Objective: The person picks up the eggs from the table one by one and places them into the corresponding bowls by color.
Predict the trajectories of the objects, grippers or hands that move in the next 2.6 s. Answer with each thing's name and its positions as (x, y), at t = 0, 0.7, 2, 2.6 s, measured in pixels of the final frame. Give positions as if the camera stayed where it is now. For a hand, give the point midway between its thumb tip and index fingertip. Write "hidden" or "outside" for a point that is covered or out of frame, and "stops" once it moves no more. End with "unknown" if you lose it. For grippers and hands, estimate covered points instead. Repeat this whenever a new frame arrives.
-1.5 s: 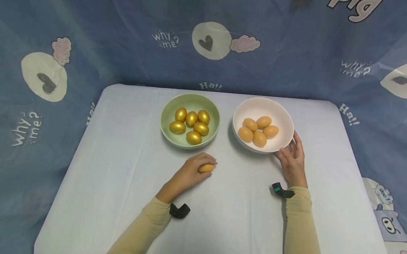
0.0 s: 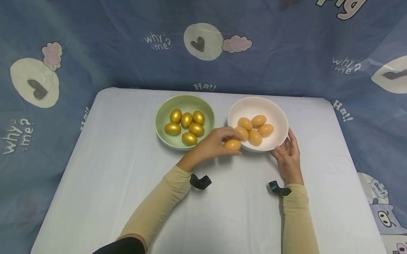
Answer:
light brown egg: (233, 145) (248, 120) hidden hidden
left hand: (236, 146) (249, 122) (254, 116) (254, 116)

